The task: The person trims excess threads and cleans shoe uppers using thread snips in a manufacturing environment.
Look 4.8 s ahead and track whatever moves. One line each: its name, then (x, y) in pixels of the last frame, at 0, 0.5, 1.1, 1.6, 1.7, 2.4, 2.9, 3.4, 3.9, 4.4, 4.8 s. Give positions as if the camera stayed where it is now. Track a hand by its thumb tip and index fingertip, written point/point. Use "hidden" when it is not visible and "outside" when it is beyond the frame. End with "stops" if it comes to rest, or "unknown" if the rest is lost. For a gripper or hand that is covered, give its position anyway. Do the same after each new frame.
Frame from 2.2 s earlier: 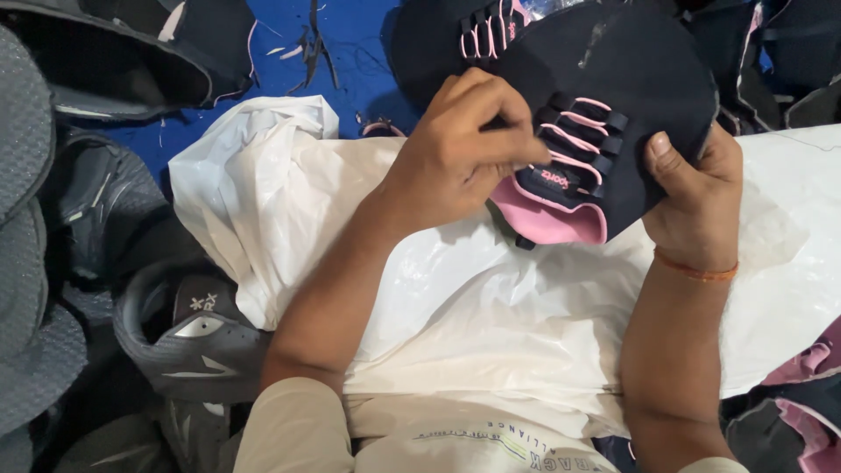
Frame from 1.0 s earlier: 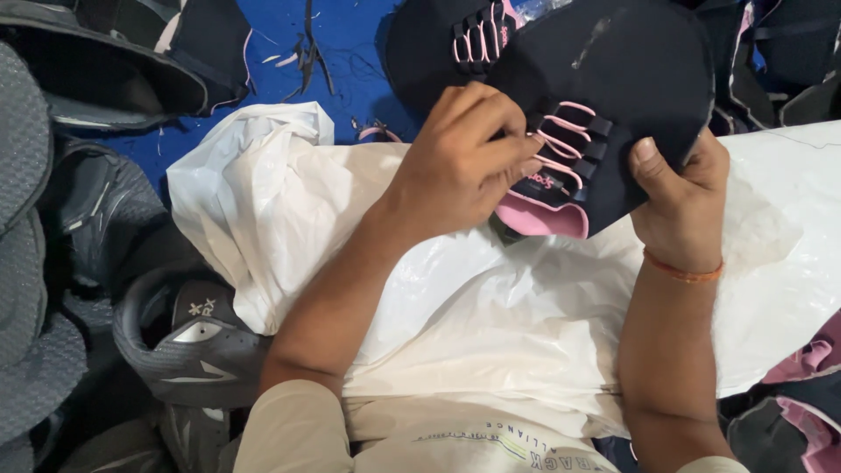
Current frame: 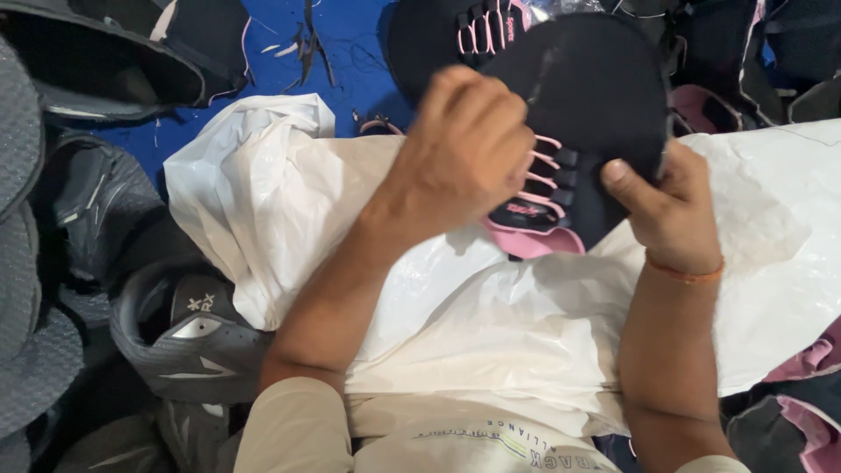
navy shoe upper with pink laces and a pale scuff: (576, 134) (564, 137) (572, 135) (571, 137) (589, 130) (583, 131) (595, 125) (609, 117) (601, 126) (598, 122) (591, 121)
left hand: (518, 157)/(520, 145) (529, 151)/(529, 131) (535, 151)/(520, 131) (523, 162)/(525, 145) (535, 186)/(545, 157) (519, 163)/(521, 157) (556, 199)/(553, 184) (523, 149)/(525, 124) (535, 180)/(543, 158) (533, 173)/(531, 152) (530, 162)/(526, 150)
right hand: (609, 166)/(604, 148) (608, 169)/(603, 142) (621, 164)/(618, 145) (618, 165)/(613, 144) (630, 163)/(623, 142) (627, 160)/(622, 141) (641, 150)/(637, 125) (662, 144)/(658, 130) (657, 149)/(652, 121) (649, 152)/(643, 133) (641, 152)/(635, 143)

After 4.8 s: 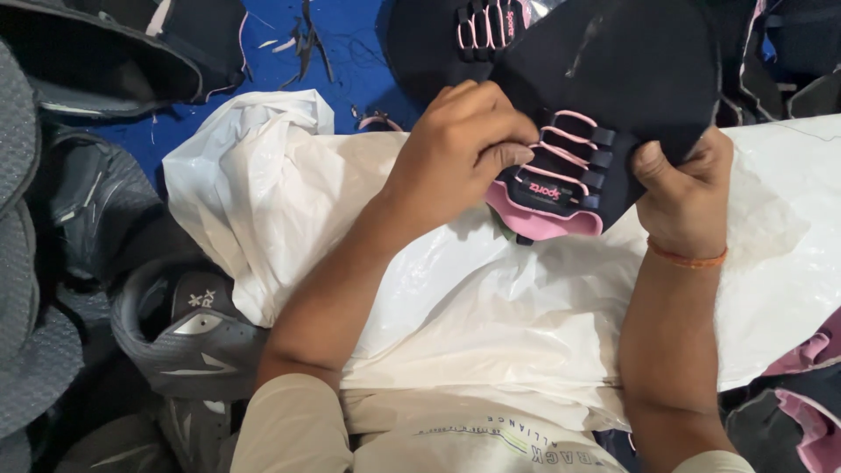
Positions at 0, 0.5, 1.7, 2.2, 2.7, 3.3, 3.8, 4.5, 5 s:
navy shoe upper with pink laces and a pale scuff: (591, 113) (599, 115) (587, 108) (574, 114) (546, 141) (549, 145) (588, 117) (598, 136) hidden
left hand: (529, 156)/(525, 143) (529, 168)/(529, 149) (542, 152)/(539, 136) (544, 171)/(538, 156) (531, 130)/(517, 126) (538, 164)/(528, 146) (509, 122)/(481, 30) (522, 170)/(542, 137) (520, 70)/(510, 45)
right hand: (642, 144)/(637, 135) (650, 151)/(644, 132) (633, 151)/(628, 136) (613, 160)/(608, 146) (588, 165)/(578, 150) (600, 168)/(590, 148) (647, 145)/(635, 104) (706, 143)/(647, 82) unknown

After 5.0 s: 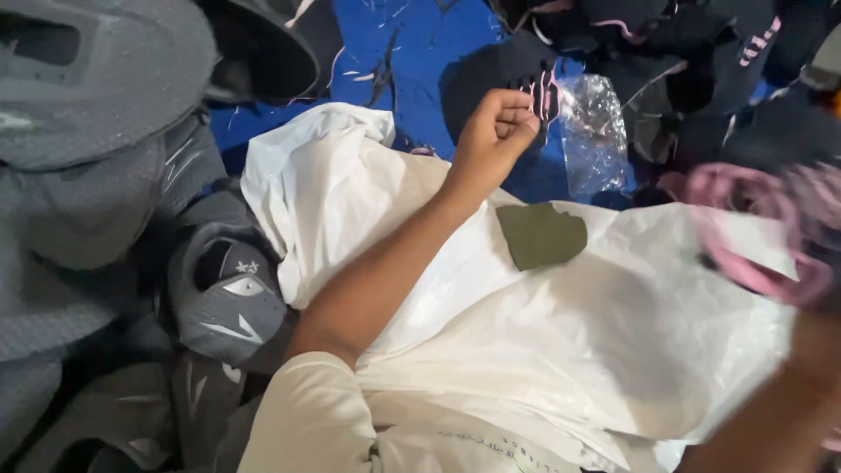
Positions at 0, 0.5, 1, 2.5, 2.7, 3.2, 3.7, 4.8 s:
navy shoe upper with pink laces: (499, 87) (499, 87) (499, 87) (499, 87) (499, 87) (487, 119) (646, 136) (649, 105)
thread snips with red handle: hidden hidden hidden (575, 144) (614, 160) (617, 188) (698, 195) (658, 200)
clear plastic bag: (594, 134) (594, 134) (571, 142) hidden hidden hidden hidden hidden
left hand: (532, 122)/(526, 105) (524, 107)/(523, 106) (493, 130)/(487, 118) (491, 152)/(480, 153) (495, 145)/(488, 148) (501, 140)/(490, 142) (524, 97)/(530, 70) (542, 165)/(546, 134)

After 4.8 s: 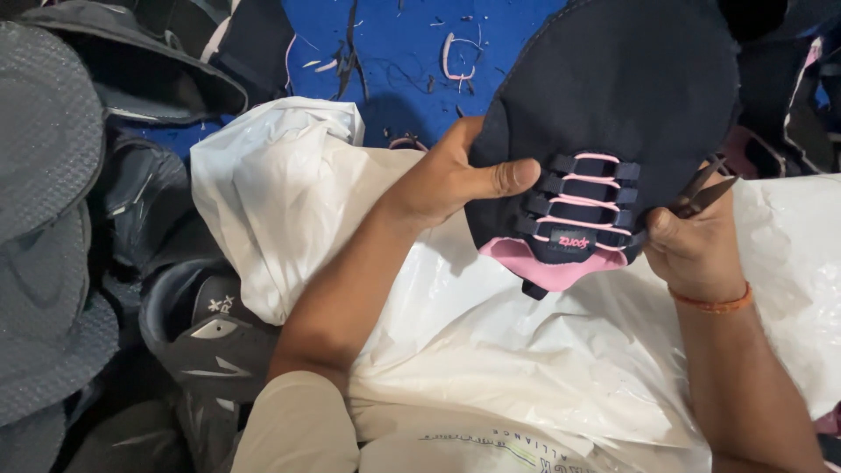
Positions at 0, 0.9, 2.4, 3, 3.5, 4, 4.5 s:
navy shoe upper with pink laces: (602, 147) (605, 118) (595, 172) (594, 175) (641, 138) (660, 137) (648, 138)
thread snips with red handle: (702, 193) (692, 185) (707, 196) (703, 198) (741, 182) (751, 193) (729, 193)
left hand: (530, 172)/(543, 123) (551, 151)/(567, 154) (545, 137)/(557, 115) (546, 140)/(557, 115) (545, 145)/(542, 107) (566, 192)/(566, 169) (543, 185)/(538, 171)
right hand: (662, 212)/(655, 162) (701, 158)/(671, 173) (652, 194)/(645, 147) (652, 196)/(643, 146) (699, 173)/(696, 125) (710, 176)/(725, 131) (687, 183)/(697, 136)

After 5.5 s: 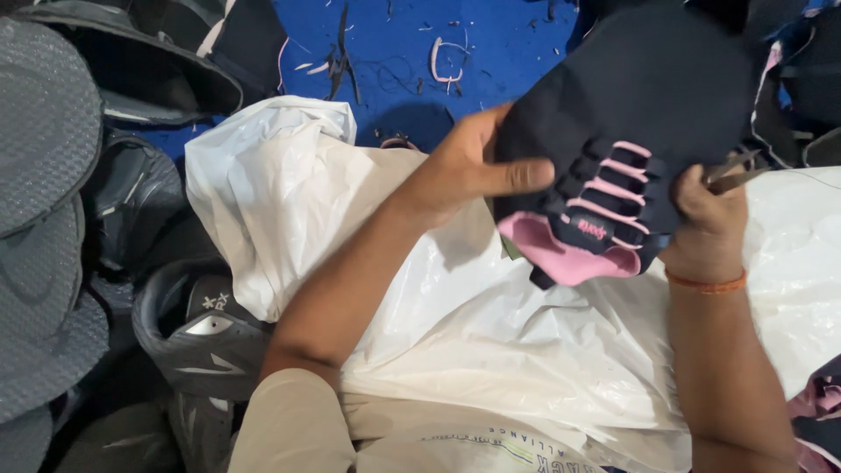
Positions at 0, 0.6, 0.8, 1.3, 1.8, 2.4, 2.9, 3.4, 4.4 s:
navy shoe upper with pink laces: (620, 145) (590, 146) (598, 136) (604, 127) (588, 117) (582, 151) (585, 101) (553, 93) (516, 163)
thread snips with red handle: (731, 175) (757, 162) (700, 174) (699, 191) (663, 176) (662, 168) (661, 161) (638, 147) (544, 153)
left hand: (542, 179)/(560, 111) (527, 172)/(533, 162) (535, 159)/(540, 167) (539, 160)/(523, 176) (508, 133)/(534, 110) (558, 163)/(557, 155) (504, 91)/(495, 82) (493, 94)/(485, 46) (514, 148)/(511, 140)
right hand: (692, 170)/(684, 125) (713, 142)/(698, 114) (707, 173)/(653, 130) (638, 191)/(639, 170) (613, 168)/(623, 152) (570, 211)/(579, 203) (615, 153)/(618, 141) (621, 138)/(630, 141) (561, 177)/(565, 153)

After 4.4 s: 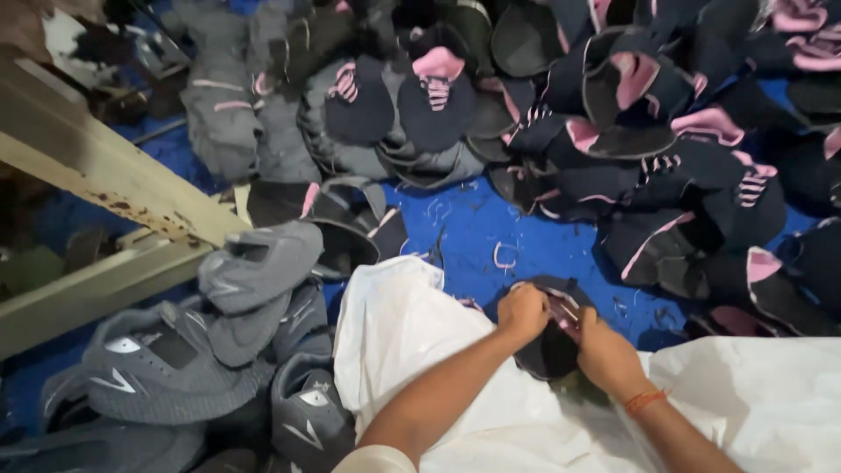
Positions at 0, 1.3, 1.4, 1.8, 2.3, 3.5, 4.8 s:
navy shoe upper with pink laces: (549, 326) (558, 314) (555, 317) (538, 313) (533, 296) (537, 301) (540, 264)
thread snips with red handle: (569, 318) hidden hidden (551, 316) hidden (587, 277) (608, 278)
left hand: (547, 315)/(545, 309) (549, 306)/(548, 303) (541, 307)/(544, 304) (528, 310)/(527, 299) (524, 298)/(518, 298) (519, 287)/(500, 264) (498, 277)/(507, 261)
right hand: (586, 339)/(587, 319) (588, 331)/(584, 312) (586, 334)/(584, 312) (562, 333)/(566, 310) (548, 320)/(552, 310) (581, 279)/(582, 280) (571, 288)/(581, 259)

